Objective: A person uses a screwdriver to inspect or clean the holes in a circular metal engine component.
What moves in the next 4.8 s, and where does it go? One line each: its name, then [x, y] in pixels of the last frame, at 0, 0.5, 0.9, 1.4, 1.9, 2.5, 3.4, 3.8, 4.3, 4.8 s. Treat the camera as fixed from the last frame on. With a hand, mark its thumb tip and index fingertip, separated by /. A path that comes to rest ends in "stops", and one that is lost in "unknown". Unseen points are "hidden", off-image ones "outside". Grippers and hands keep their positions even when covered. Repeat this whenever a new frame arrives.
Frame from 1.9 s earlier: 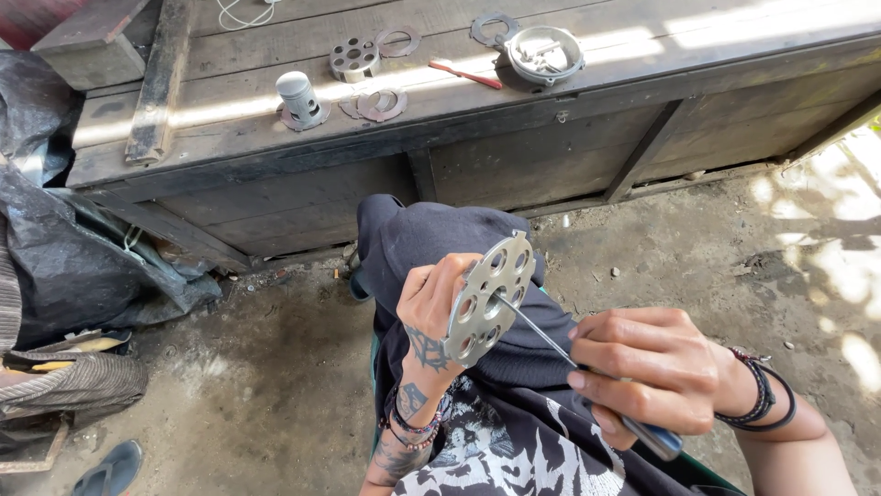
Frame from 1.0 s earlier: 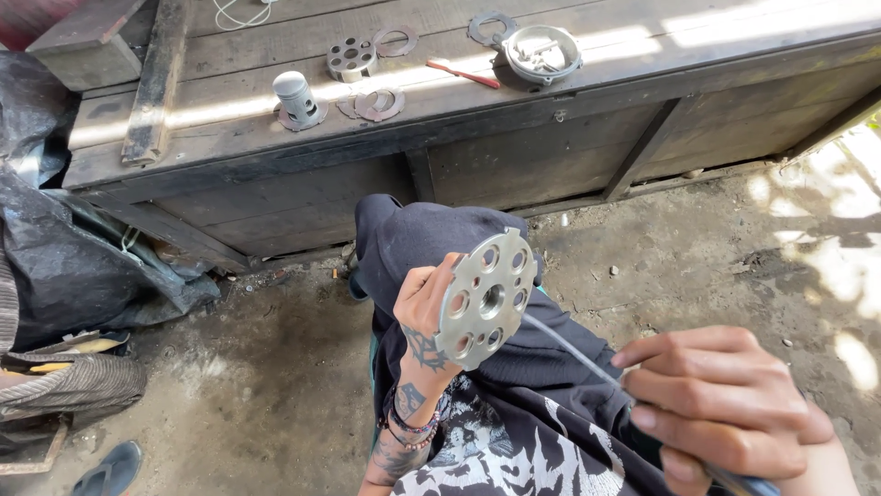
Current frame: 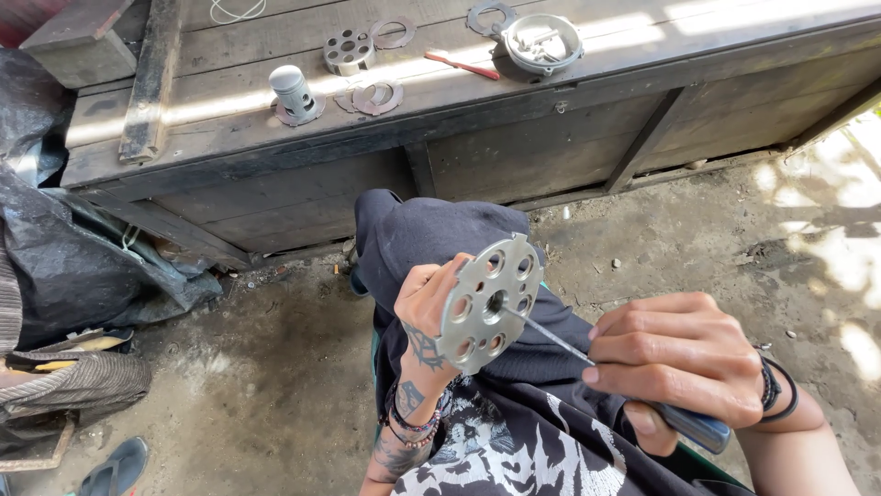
round metal clutch plate with holes: [491, 303] [489, 303] [482, 310] [471, 310] [476, 307] [481, 306] stops
screwdriver with blue and amber handle: [615, 378] [642, 379] [691, 403] [614, 386] [633, 364] [598, 350] [657, 378] [602, 363] [602, 388] [589, 347]
left hand: [476, 284]/[481, 291] [462, 280]/[475, 288] [456, 279]/[457, 281] [455, 273]/[454, 272] [431, 280]/[432, 283] [418, 293]/[421, 301] [434, 276]/[440, 293] [454, 278]/[460, 303] [461, 287]/[476, 303] [456, 289]/[467, 317]
right hand: [633, 408]/[592, 377] [682, 426]/[626, 386] [755, 462]/[689, 410] [661, 440]/[611, 393] [689, 443]/[630, 373] [653, 430]/[607, 363] [727, 463]/[670, 395] [645, 417]/[595, 367] [616, 446]/[572, 395] [629, 428]/[580, 362]

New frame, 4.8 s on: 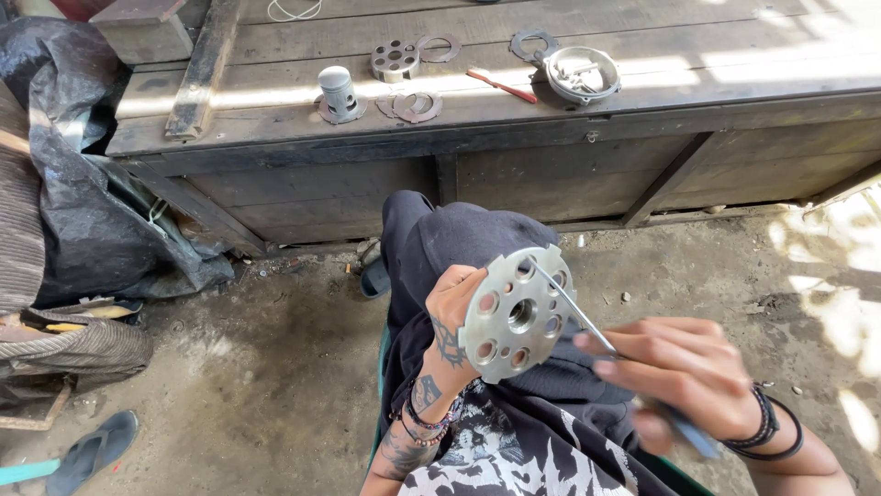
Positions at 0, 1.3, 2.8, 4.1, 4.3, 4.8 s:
screwdriver with blue and amber handle: [622, 358] [615, 378] [638, 317] [634, 356] [638, 371] [643, 357]
left hand: [489, 294]/[496, 322] [482, 273]/[522, 264] [429, 296]/[434, 282] [492, 293]/[473, 294] [511, 296]/[490, 301] [529, 317]/[506, 333]
right hand: [659, 438]/[611, 373] [634, 415]/[613, 393] [558, 286]/[546, 298] [544, 363]/[515, 347] [534, 373]/[511, 348] [543, 350]/[521, 329]

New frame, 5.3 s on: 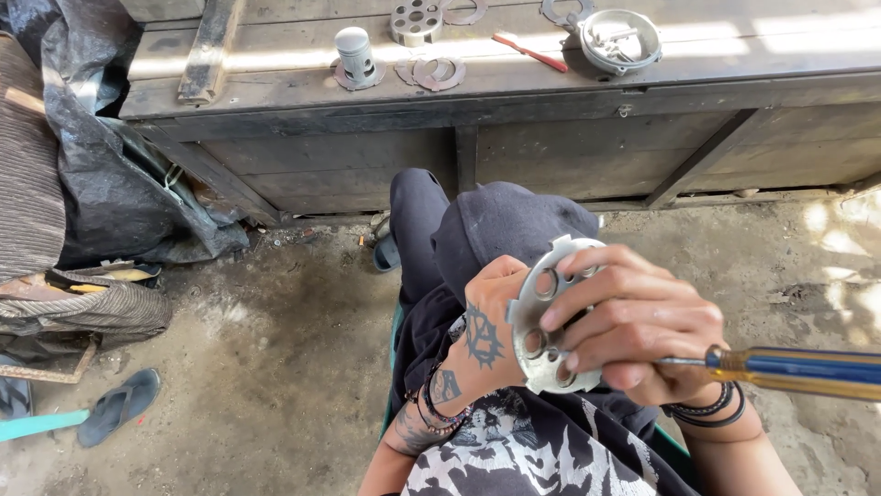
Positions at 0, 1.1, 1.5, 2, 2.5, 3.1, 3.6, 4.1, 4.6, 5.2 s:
screwdriver with blue and amber handle: [709, 362] [713, 385] [712, 367] [707, 374] [694, 312] [697, 319] [700, 337] [686, 341] [683, 370] [713, 370]
left hand: [562, 320]/[528, 328] [554, 307]/[530, 328] [556, 304]/[538, 328] [553, 303]/[537, 328] [590, 309]/[547, 327] [576, 319]/[543, 327] [565, 315]/[539, 330] [552, 321]/[535, 330] [546, 311]/[529, 329] [548, 307]/[526, 329]
right hand: [609, 377]/[567, 369] [617, 386]/[577, 352] [628, 334]/[588, 347] [620, 341]/[588, 348] [607, 342]/[584, 358] [630, 338]/[583, 343] [620, 348]/[583, 355] [601, 357]/[554, 362] [599, 369]/[548, 351] [688, 368]/[608, 350]

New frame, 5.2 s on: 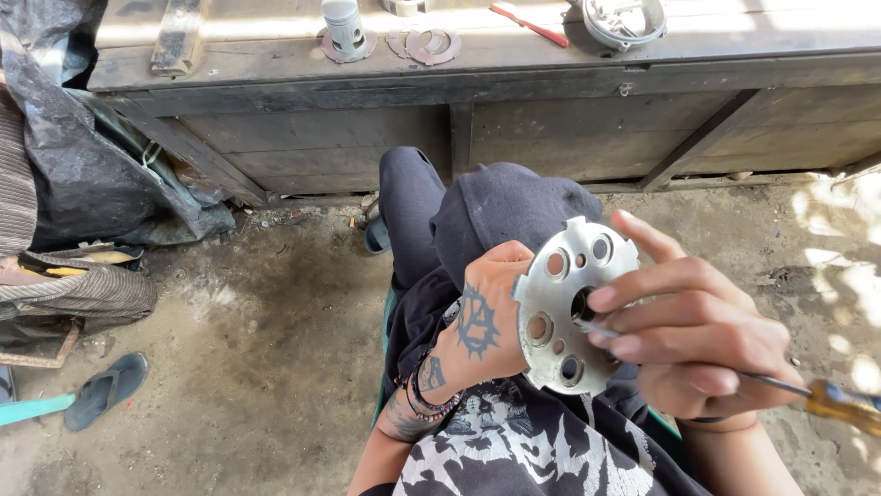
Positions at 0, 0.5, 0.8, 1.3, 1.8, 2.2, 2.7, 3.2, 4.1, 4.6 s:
round metal clutch plate with holes: [578, 306] [579, 297] [580, 289] [585, 296] [534, 286] [511, 288] [514, 292] [510, 284] stops
screwdriver with blue and amber handle: [736, 372] [722, 372] [736, 335] [755, 311] [743, 372] [710, 351] [700, 365] [668, 425] [713, 366] [708, 359]
left hand: [549, 296]/[526, 319] [554, 293]/[531, 316] [573, 304]/[546, 314] [591, 423]/[576, 318] [571, 351]/[522, 243] [458, 266]/[501, 256] [464, 272]/[501, 272] [456, 274]/[527, 291] [537, 315]/[475, 290] [530, 304]/[486, 286]
right hand: [713, 372]/[619, 346] [665, 368]/[592, 344] [722, 334]/[631, 319] [775, 330]/[660, 313] [718, 382]/[624, 367] [640, 344]/[576, 344] [618, 353]/[570, 349] [588, 391]/[550, 356] [647, 365]/[600, 355] [631, 357]/[595, 345]

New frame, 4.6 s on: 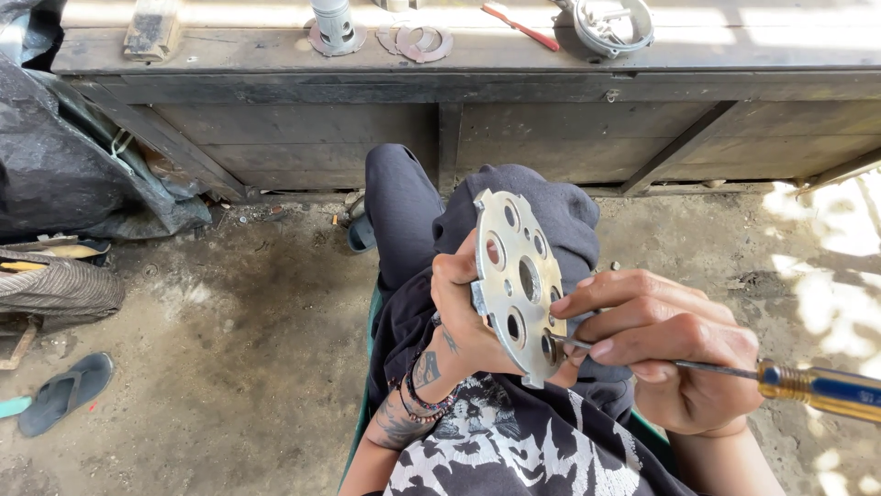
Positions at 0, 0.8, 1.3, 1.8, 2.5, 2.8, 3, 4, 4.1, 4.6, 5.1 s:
round metal clutch plate with holes: [522, 285] [538, 300] [539, 302] [535, 306] [516, 290] [502, 282] [520, 285] [544, 292] [545, 295] [550, 301] [550, 300]
screwdriver with blue and amber handle: [723, 369] [719, 379] [724, 326] [730, 300] [690, 253] [761, 339] [750, 357] [690, 407] [685, 405] [676, 407] [687, 419]
left hand: [537, 310]/[491, 290] [587, 346]/[523, 274] [561, 314]/[517, 273] [530, 297]/[505, 305] [482, 259]/[470, 282] [496, 334]/[465, 259] [508, 379]/[480, 271] [536, 387]/[532, 250] [534, 391]/[535, 262] [543, 397]/[544, 285] [551, 390]/[545, 279]
right hand: [648, 366]/[604, 353] [641, 374]/[591, 352] [644, 342]/[604, 350] [650, 333]/[616, 357] [678, 268]/[645, 333] [688, 339]/[630, 325] [669, 361]/[602, 346] [601, 366]/[557, 345] [599, 365]/[552, 345] [594, 370]/[550, 351] [609, 393]/[549, 373]

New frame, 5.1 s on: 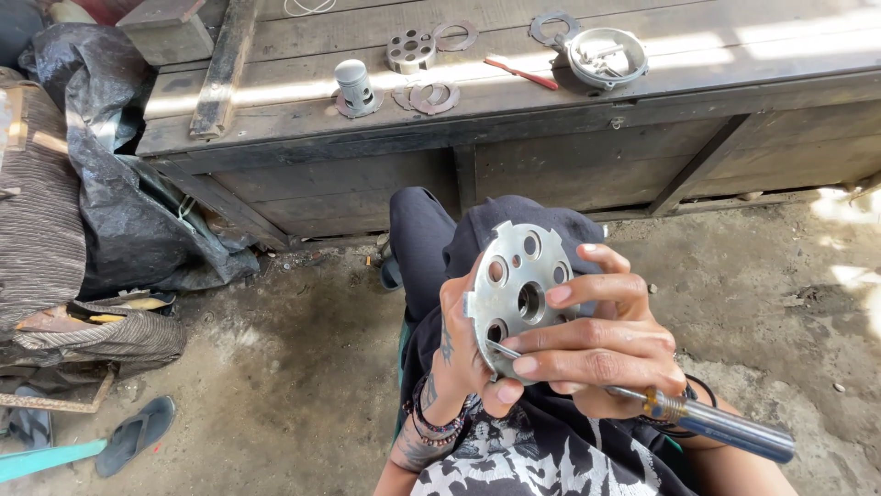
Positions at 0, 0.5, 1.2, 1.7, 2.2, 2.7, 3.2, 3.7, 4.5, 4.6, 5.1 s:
round metal clutch plate with holes: [524, 303] [524, 296] [529, 290] [535, 296] [512, 287] [516, 279] [530, 292] [533, 300] stops
screwdriver with blue and amber handle: [640, 397] [654, 395] [705, 353] [652, 264] [696, 351] [705, 388] [687, 409] [681, 411] [664, 397] [681, 387] [669, 420]
left hand: [523, 379]/[524, 287] [528, 374]/[513, 300] [551, 375]/[485, 261] [581, 375]/[526, 256] [530, 362]/[492, 274] [561, 351]/[456, 253] [551, 372]/[507, 270] [534, 381]/[501, 255] [530, 385]/[517, 311] [536, 384]/[523, 307] [546, 387]/[526, 270]
right hand: [568, 376]/[522, 365] [566, 356]/[533, 340] [597, 349]/[558, 346] [595, 314]/[579, 359] [607, 352]/[557, 344] [594, 363]/[560, 350] [588, 365]/[552, 343] [581, 367]/[550, 352] [582, 386]/[536, 374] [589, 384]/[538, 375] [581, 376]/[542, 348]

